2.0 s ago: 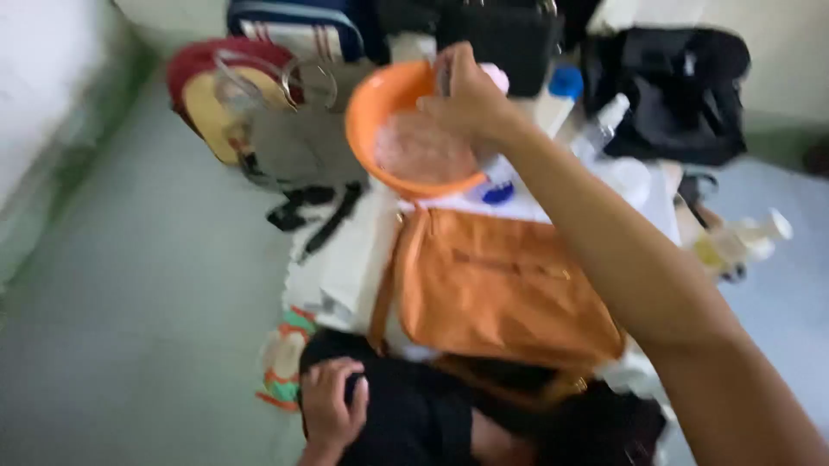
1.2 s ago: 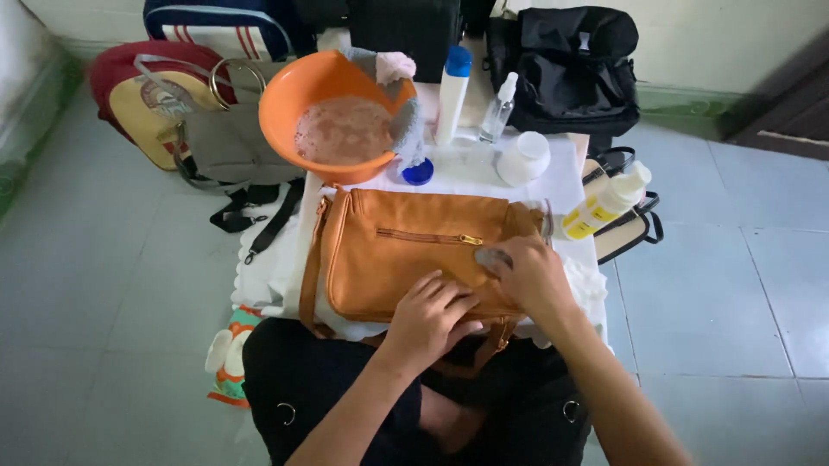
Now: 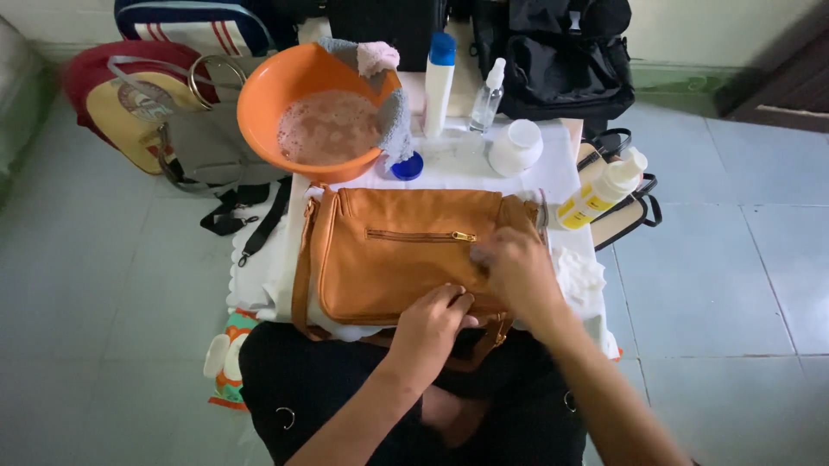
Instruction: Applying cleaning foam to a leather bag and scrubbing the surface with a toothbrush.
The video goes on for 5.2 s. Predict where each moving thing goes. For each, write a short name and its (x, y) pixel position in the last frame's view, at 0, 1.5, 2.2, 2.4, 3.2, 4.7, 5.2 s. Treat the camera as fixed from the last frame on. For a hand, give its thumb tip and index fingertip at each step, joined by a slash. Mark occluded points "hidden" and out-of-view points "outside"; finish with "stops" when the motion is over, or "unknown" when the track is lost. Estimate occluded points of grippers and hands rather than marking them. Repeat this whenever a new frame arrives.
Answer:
small crumpled gray wipe: (481, 255) (456, 257) (498, 271) (462, 240) (488, 226) (475, 278) (485, 279)
left hand: (475, 318)/(468, 302) (441, 257)/(449, 253) (478, 272)/(496, 270) (445, 242)/(462, 237) (452, 273)/(441, 237) (440, 274)/(465, 245) (441, 274)/(465, 244)
right hand: (497, 271)/(481, 266) (493, 289)/(496, 259) (529, 240)/(473, 219) (538, 257)/(469, 234) (486, 229)/(474, 219) (467, 275)/(464, 272) (479, 278)/(470, 277)

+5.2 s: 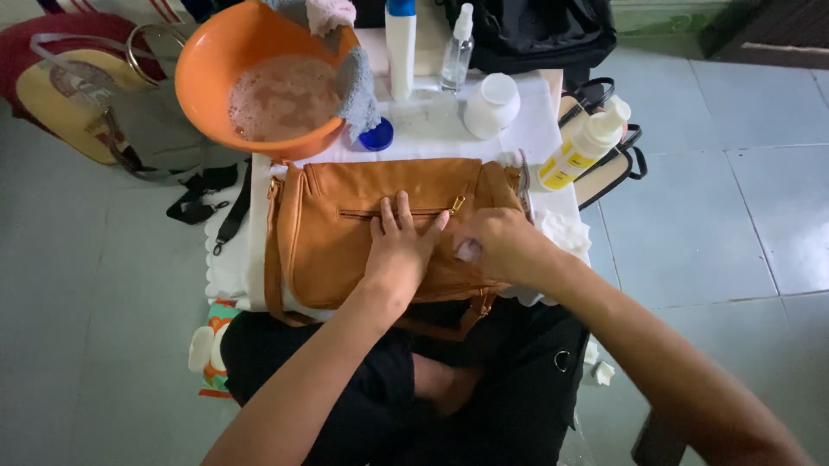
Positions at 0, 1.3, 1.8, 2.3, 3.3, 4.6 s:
small crumpled gray wipe: (468, 250) (474, 229) (477, 249) (473, 233) stops
right hand: (461, 249)/(452, 249) (472, 226)/(464, 227) (474, 258)/(474, 245) (480, 241)/(474, 226) (467, 225)/(471, 232) (470, 234)/(473, 232)

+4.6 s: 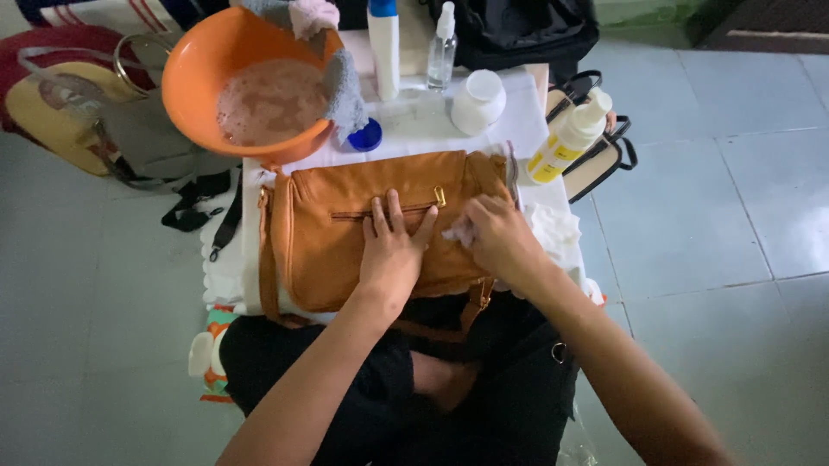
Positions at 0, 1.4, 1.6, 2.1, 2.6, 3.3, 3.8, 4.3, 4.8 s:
small crumpled gray wipe: (460, 232) (442, 228) (449, 245) (454, 227) (465, 249) (470, 253) (457, 205) (456, 247) (525, 219)
left hand: (427, 248)/(433, 210) (424, 249)/(431, 210) (410, 253)/(434, 210) (422, 250)/(432, 210) (420, 254)/(433, 210) (423, 248)/(433, 209) stops
right hand: (460, 230)/(463, 227) (446, 237)/(450, 217) (455, 245)/(456, 237) (455, 231)/(455, 220) (476, 257)/(471, 241) (469, 253)/(473, 245) (469, 204)/(470, 194) (473, 247)/(459, 242) (527, 231)/(512, 194)

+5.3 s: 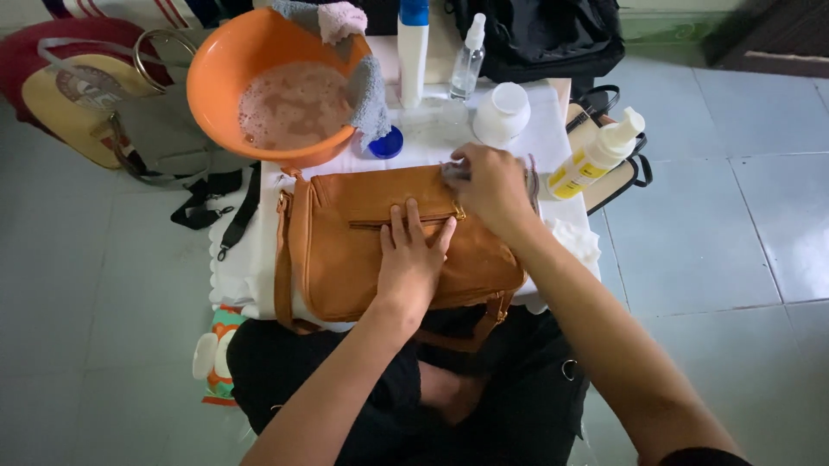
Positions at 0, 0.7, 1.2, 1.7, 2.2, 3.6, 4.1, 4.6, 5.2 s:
small crumpled gray wipe: (456, 171) (324, 204) (400, 191) (491, 276) (480, 252) (504, 271) (506, 271) (518, 213) (493, 244)
right hand: (455, 183)/(455, 162) (331, 215)/(326, 203) (401, 198)/(395, 194) (499, 277)/(471, 271) (490, 256)/(466, 243) (508, 277)/(502, 257) (511, 275)/(503, 255) (516, 217)/(515, 194) (501, 252)/(501, 241)

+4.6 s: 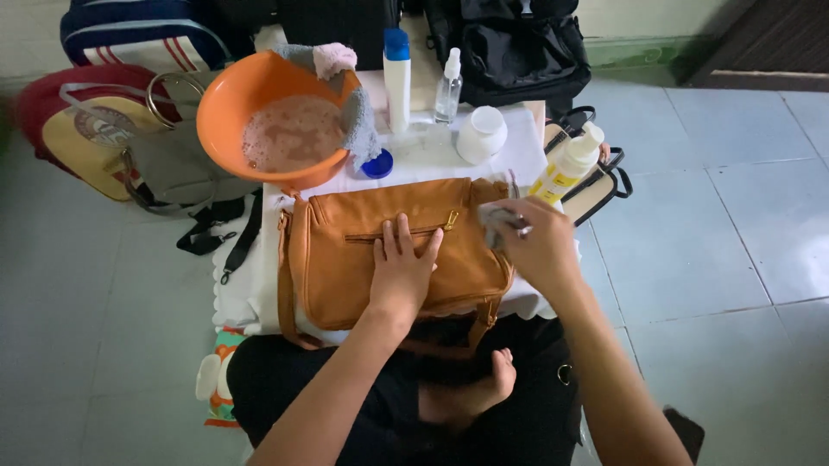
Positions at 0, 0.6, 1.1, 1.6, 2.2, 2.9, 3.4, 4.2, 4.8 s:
small crumpled gray wipe: (499, 221) (481, 254) (487, 261) (479, 241) (461, 248) (487, 285) (471, 245) (322, 216) (325, 232)
left hand: (436, 268)/(438, 233) (434, 272)/(438, 235) (434, 272)/(437, 235) (433, 273)/(437, 234) (427, 275)/(439, 234) (433, 274)/(437, 236) (421, 268)/(412, 223) (301, 259)/(299, 239) (303, 260)/(302, 241)
right hand: (497, 225)/(495, 204) (488, 261)/(488, 251) (499, 269)/(485, 260) (481, 243)/(478, 235) (458, 257)/(455, 240) (489, 298)/(488, 284) (480, 255)/(473, 235) (337, 213)/(323, 208) (338, 228)/(338, 226)

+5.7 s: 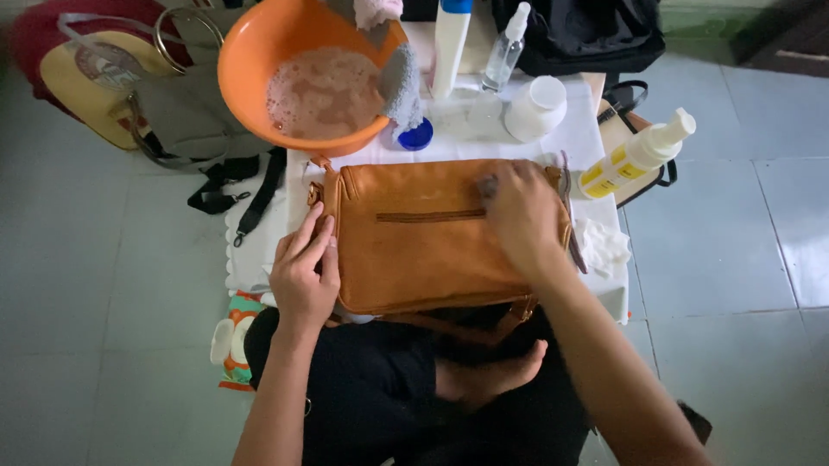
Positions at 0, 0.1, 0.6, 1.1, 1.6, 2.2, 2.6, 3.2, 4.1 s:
small crumpled gray wipe: (487, 188) (448, 183) (385, 269) (440, 254) (476, 255) (369, 278) (533, 260) (411, 172) (347, 59)
right hand: (496, 195)/(498, 178) (466, 200)/(467, 188) (395, 269)/(379, 265) (458, 263)/(454, 252) (476, 257)/(478, 242) (373, 285)/(354, 284) (521, 269)/(513, 257) (412, 178)/(391, 162) (358, 36)/(376, 72)

